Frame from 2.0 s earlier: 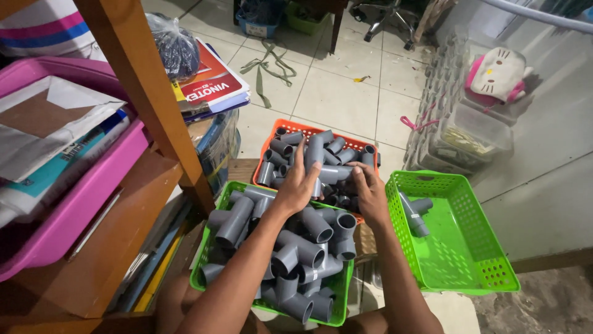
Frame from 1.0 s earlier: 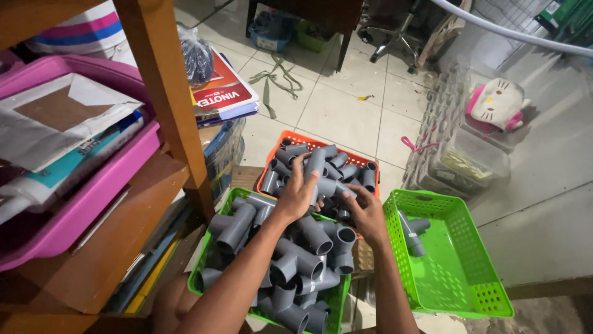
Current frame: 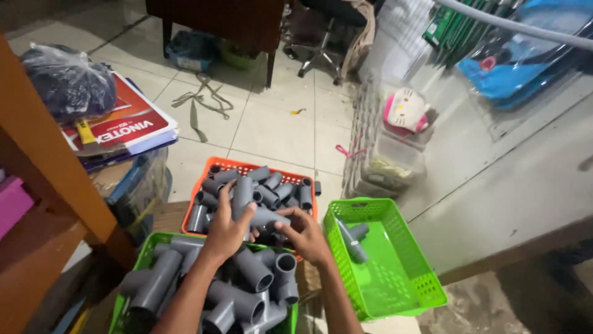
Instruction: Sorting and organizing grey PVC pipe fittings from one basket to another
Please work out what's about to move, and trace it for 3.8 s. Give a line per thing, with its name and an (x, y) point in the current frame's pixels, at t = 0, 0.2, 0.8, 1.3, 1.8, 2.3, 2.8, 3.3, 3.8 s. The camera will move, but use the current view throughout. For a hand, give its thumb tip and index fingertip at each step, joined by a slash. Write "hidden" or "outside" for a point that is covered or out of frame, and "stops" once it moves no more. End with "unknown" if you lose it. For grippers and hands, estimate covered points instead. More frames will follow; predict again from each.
grey PVC tee fitting: (246, 208) (249, 212) (241, 207) (234, 207) (236, 209) (243, 212) (255, 208) (280, 212) (405, 241)
left hand: (252, 204)/(236, 180) (257, 208)/(243, 183) (243, 200)/(229, 183) (244, 203)/(226, 189) (247, 204)/(223, 188) (250, 205)/(227, 194) (262, 215)/(242, 193) (262, 219)/(256, 197) (259, 213)/(255, 195)
right hand: (276, 225)/(279, 213) (274, 227)/(274, 214) (280, 217)/(277, 206) (271, 226)/(279, 204) (285, 220)/(289, 216) (268, 240)/(279, 231) (270, 236)/(275, 211) (293, 240)/(300, 214) (407, 262)/(420, 250)

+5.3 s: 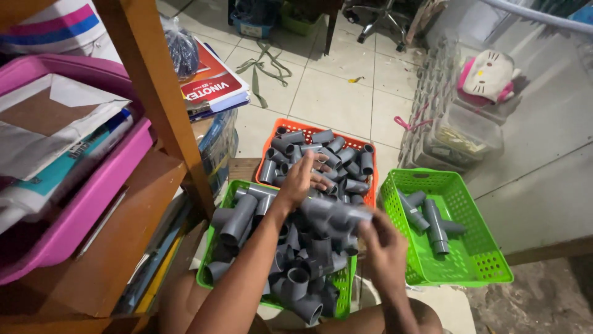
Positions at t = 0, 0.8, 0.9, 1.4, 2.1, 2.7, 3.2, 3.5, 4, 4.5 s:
grey PVC tee fitting: (332, 218) (324, 162) (325, 165) (325, 164) (323, 161) (324, 164) (323, 162) (327, 164) (327, 166) (327, 159)
left hand: (310, 152)/(329, 160) (335, 166)/(314, 153) (334, 166)/(315, 153) (326, 166)/(312, 156) (318, 161)/(303, 153) (322, 162)/(306, 152) (320, 161)/(306, 154) (324, 164)/(311, 155) (342, 180)/(321, 145) (333, 175)/(309, 140)
right hand: (360, 221)/(356, 209) (340, 176)/(337, 163) (336, 178)/(335, 166) (326, 184)/(332, 179) (354, 172)/(347, 161) (359, 164)/(348, 163) (361, 165)/(347, 172) (366, 164)/(348, 170) (355, 171)/(350, 165) (348, 178)/(352, 158)

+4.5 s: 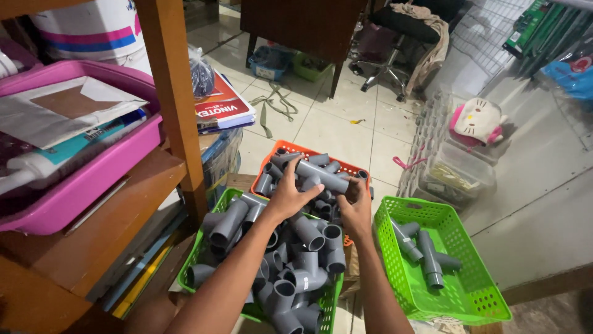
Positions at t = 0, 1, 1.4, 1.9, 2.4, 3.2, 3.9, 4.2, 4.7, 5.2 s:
grey PVC tee fitting: (320, 178) (333, 183) (323, 185) (317, 174) (314, 173) (316, 176) (321, 179) (324, 178) (333, 184) (327, 178)
left hand: (323, 187)/(303, 154) (330, 192)/(321, 167) (333, 195)/(322, 168) (312, 170)/(311, 182) (307, 168)/(305, 174) (308, 166)/(305, 175) (324, 177)/(314, 176) (324, 180)/(316, 185) (322, 189)/(323, 168) (318, 188)/(324, 165)
right hand: (338, 196)/(344, 177) (345, 184)/(346, 180) (328, 193)/(334, 172) (336, 191)/(335, 184) (323, 192)/(341, 176) (327, 194)/(334, 179) (357, 184)/(349, 183) (351, 184)/(340, 174) (361, 184)/(359, 181) (361, 181)/(364, 164)

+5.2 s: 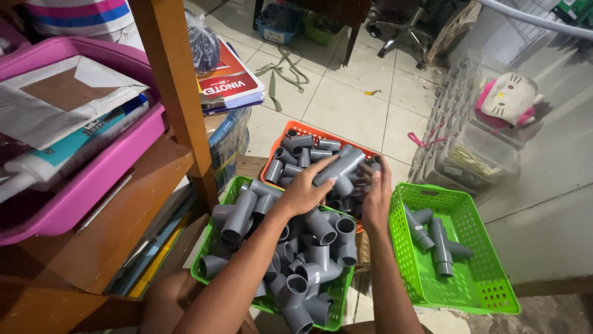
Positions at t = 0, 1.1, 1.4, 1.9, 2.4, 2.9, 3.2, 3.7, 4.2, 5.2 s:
grey PVC tee fitting: (340, 170) (325, 159) (326, 161) (326, 162) (326, 161) (332, 167) (339, 169) (418, 183) (436, 258) (423, 267)
left hand: (331, 181)/(338, 156) (324, 169)/(318, 145) (325, 170)/(318, 146) (324, 172)/(318, 146) (324, 170)/(316, 147) (321, 160)/(326, 148) (323, 160)/(334, 152) (325, 166)/(334, 165) (326, 165)/(335, 169) (326, 166)/(333, 170)
right hand: (376, 173)/(380, 154) (367, 177)/(365, 169) (375, 176)/(373, 170) (370, 176)/(368, 169) (356, 178)/(354, 167) (340, 183)/(347, 173) (334, 185)/(341, 173) (412, 198)/(414, 197) (449, 284)/(452, 262) (362, 255)/(360, 230)

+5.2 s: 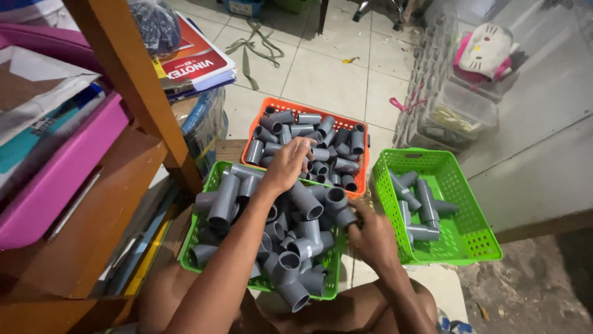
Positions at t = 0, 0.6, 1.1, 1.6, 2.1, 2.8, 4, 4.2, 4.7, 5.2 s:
grey PVC tee fitting: (338, 206) (313, 155) (309, 151) (309, 152) (313, 160) (309, 154) (305, 149) (305, 150) stops
short grey PVC pipe: hidden hidden hidden (352, 150) (329, 128) (309, 123) (299, 123) (300, 123) (306, 122) (309, 123)
short grey PVC pipe: hidden hidden hidden hidden hidden hidden (335, 148) (336, 156) (340, 158) (338, 161)
left hand: (307, 142)/(315, 145) (311, 142)/(314, 149) (311, 136)/(303, 133) (307, 135)/(299, 133) (322, 148)/(316, 136) (310, 140)/(302, 124) (304, 138)/(291, 118) (305, 138)/(292, 117) (309, 140)/(298, 113) (310, 141)/(303, 114)
right hand: (352, 225)/(347, 202) (324, 178)/(321, 160) (340, 175)/(339, 156) (345, 153)/(349, 143) (339, 125)/(336, 109) (345, 130)/(343, 113) (354, 151)/(341, 143) (356, 151)/(337, 149) (360, 151)/(339, 149) (360, 155)/(342, 153)

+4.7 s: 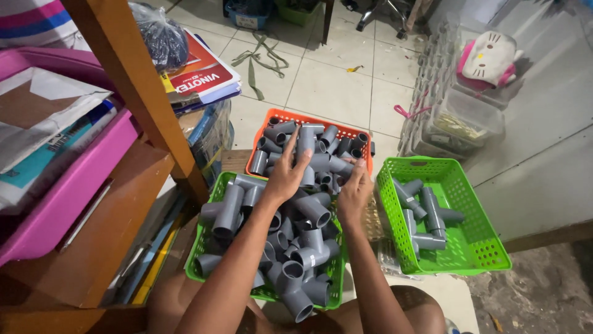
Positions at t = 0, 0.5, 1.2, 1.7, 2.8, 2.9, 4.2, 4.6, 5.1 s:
left hand: (310, 150)/(299, 124) (310, 151)/(303, 125) (310, 154)/(305, 128) (309, 158)/(305, 128) (311, 158)/(301, 131) (309, 156)/(298, 130) (314, 157)/(300, 131) (310, 160)/(297, 134) (313, 163)/(300, 137)
right hand: (360, 160)/(340, 159) (361, 164)/(343, 162) (356, 167)/(342, 167) (353, 168)/(340, 167) (332, 166)/(329, 158) (332, 167)/(327, 157) (323, 166)/(324, 163) stops

